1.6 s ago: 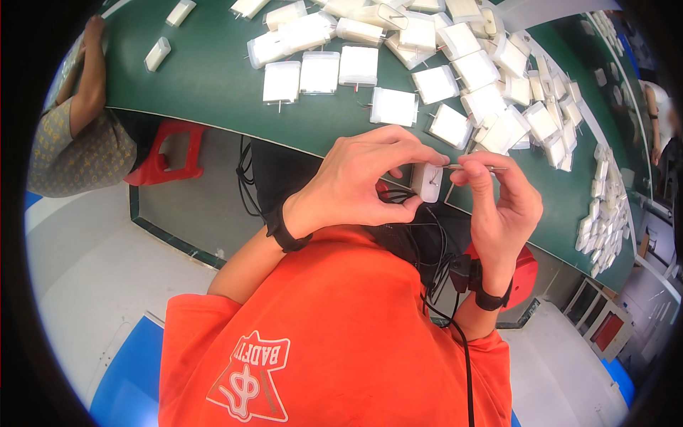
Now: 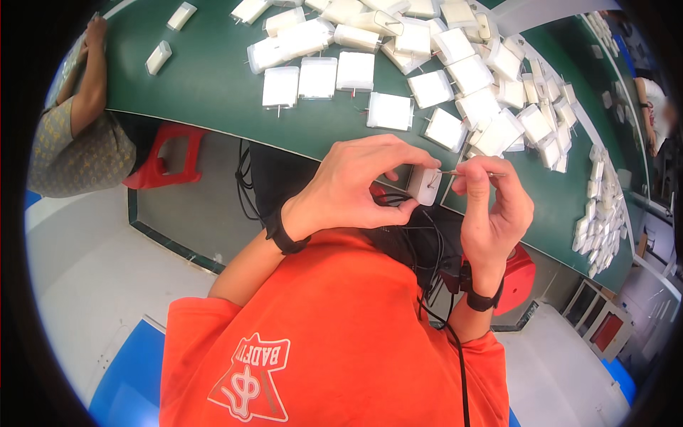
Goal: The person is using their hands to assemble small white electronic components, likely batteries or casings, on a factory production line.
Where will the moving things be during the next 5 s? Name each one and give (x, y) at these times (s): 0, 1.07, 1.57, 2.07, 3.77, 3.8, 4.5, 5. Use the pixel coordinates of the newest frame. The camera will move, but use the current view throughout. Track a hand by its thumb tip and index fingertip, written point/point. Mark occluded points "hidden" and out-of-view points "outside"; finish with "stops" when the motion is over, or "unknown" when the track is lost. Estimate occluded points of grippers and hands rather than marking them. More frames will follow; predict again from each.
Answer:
white plastic-wrapped charger: (425, 185) (423, 187) (425, 179) (432, 173) hidden hidden hidden hidden
white plastic-wrapped charger: hidden hidden hidden hidden (556, 124) (532, 139) (419, 173) (422, 175)
thin metal pick tool: (450, 172) hidden (492, 171) hidden hidden hidden hidden hidden
left hand: (403, 200)/(428, 165) (403, 199)/(425, 162) (403, 194)/(429, 159) (419, 204)/(440, 146) (404, 168)/(410, 142) (412, 176)/(421, 146) (417, 189)/(404, 172) (414, 191)/(428, 158)
right hand: (464, 164)/(464, 165) (439, 168)/(443, 169) (545, 168)/(513, 175) (433, 197)/(437, 170) (578, 125)/(559, 123) (560, 155)/(544, 146) (421, 197)/(454, 164) (429, 197)/(450, 165)

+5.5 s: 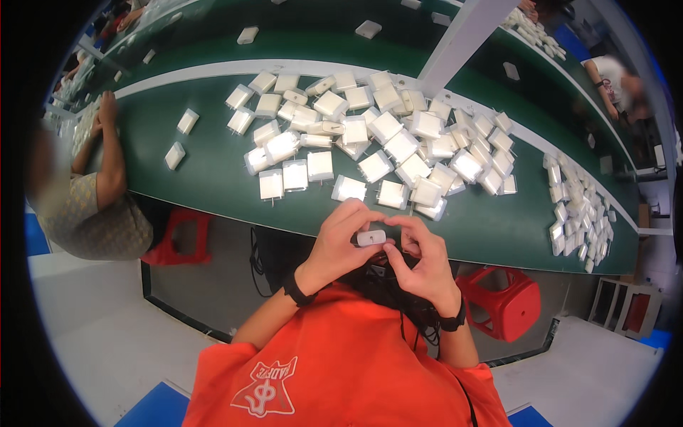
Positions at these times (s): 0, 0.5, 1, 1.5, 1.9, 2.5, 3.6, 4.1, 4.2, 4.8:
right hand: (385, 250)/(389, 221) (396, 232)/(397, 220) (387, 241)/(391, 230) (387, 246)/(392, 232) (383, 247)/(387, 234) (386, 247)/(394, 232) (411, 217)/(408, 216) stops

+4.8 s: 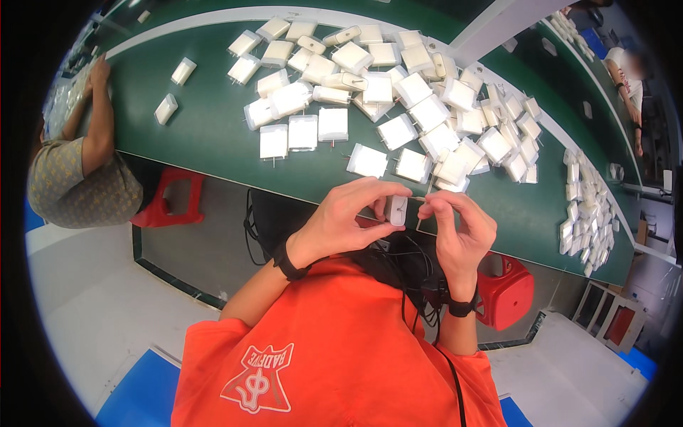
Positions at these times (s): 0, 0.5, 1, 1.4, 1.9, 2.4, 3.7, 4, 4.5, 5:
right hand: (431, 198)/(431, 194) (425, 191)/(425, 187) (429, 171)/(426, 178) (406, 219)/(416, 212) (394, 217)/(415, 203) (408, 214)/(413, 206) (424, 196)/(424, 192) (421, 198)/(424, 193) (407, 177)/(413, 186) (401, 209)/(407, 206)

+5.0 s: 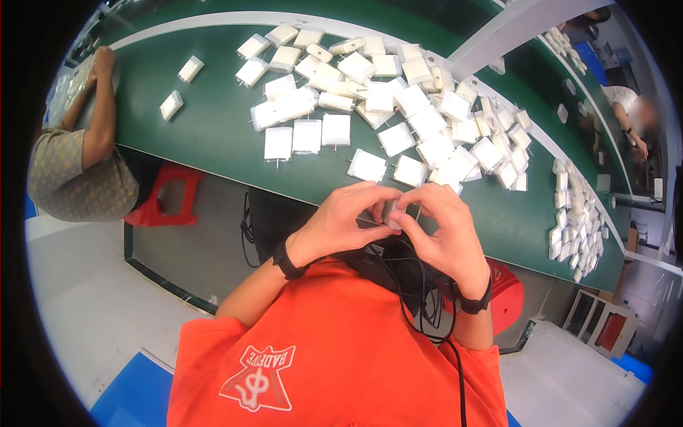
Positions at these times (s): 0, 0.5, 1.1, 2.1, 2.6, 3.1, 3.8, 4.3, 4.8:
white plastic-wrapped charger: (393, 215) (394, 217) (395, 216) (394, 217) (398, 217) (515, 265) (640, 69) stops
thin metal pick tool: hidden hidden (414, 203) (434, 192) (445, 187) hidden hidden hidden hidden
white plastic-wrapped charger: (496, 64) (496, 64) (496, 64) (496, 64) (496, 64) (496, 64) (551, 110) (550, 110) (518, 115)
left hand: (389, 229)/(400, 199) (395, 235)/(406, 193) (390, 232)/(405, 199) (387, 232)/(402, 198) (392, 230)/(408, 197) (393, 245)/(405, 194) (348, 201)/(348, 179) (349, 198)/(350, 181) (287, 205)/(288, 191)
right hand: (399, 213)/(405, 209) (411, 194)/(410, 193) (421, 200)/(419, 195) (404, 198)/(406, 198) (463, 182)/(454, 192) (425, 211)/(417, 199) (534, 101)/(547, 109) (533, 105)/(544, 116) (502, 132)/(505, 112)

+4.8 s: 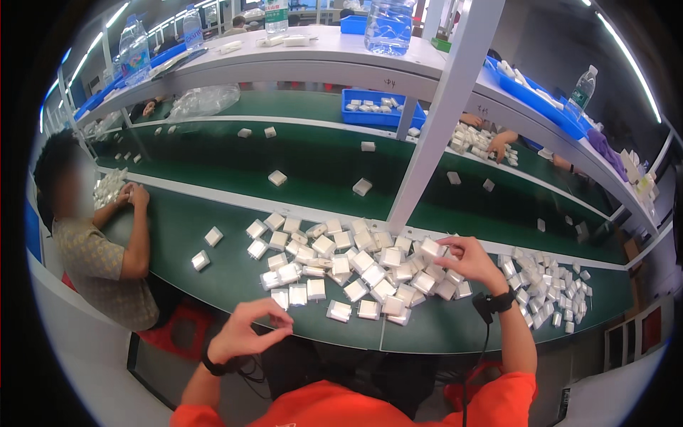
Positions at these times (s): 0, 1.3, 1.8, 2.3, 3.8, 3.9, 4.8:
white plastic-wrapped charger: (362, 187) (376, 179) hidden hidden hidden hidden hidden
white plastic-wrapped charger: (277, 178) (277, 178) (277, 178) (313, 194) (296, 260) (332, 310) (376, 337)
left hand: (292, 332)/(292, 323) (386, 203)/(386, 184) (335, 171)/(329, 148) (318, 197)/(316, 185) (301, 276)/(307, 242) (325, 324)/(333, 293) (371, 348)/(372, 336)
right hand: (437, 261)/(439, 244) (438, 317)/(441, 323) (442, 317)/(446, 324) unknown

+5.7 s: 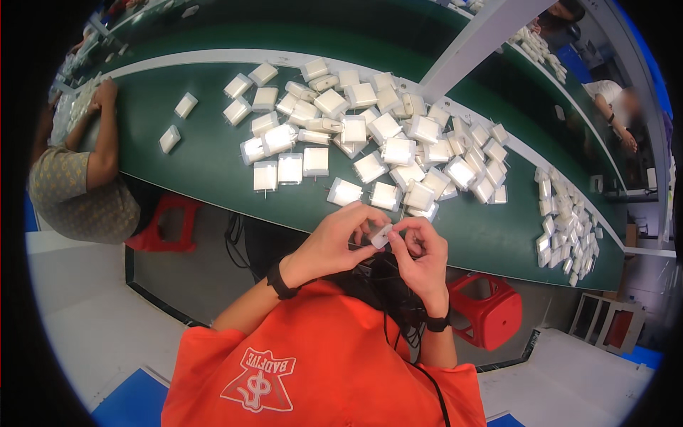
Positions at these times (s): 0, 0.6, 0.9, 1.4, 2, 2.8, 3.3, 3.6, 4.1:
right hand: (392, 234)/(396, 226) (388, 231)/(396, 223) (388, 232)/(395, 225) (388, 233)/(396, 224) (387, 229)/(394, 224) (406, 227)/(401, 223) (417, 224)/(410, 223) (414, 223)/(410, 223) (412, 223)/(408, 223)

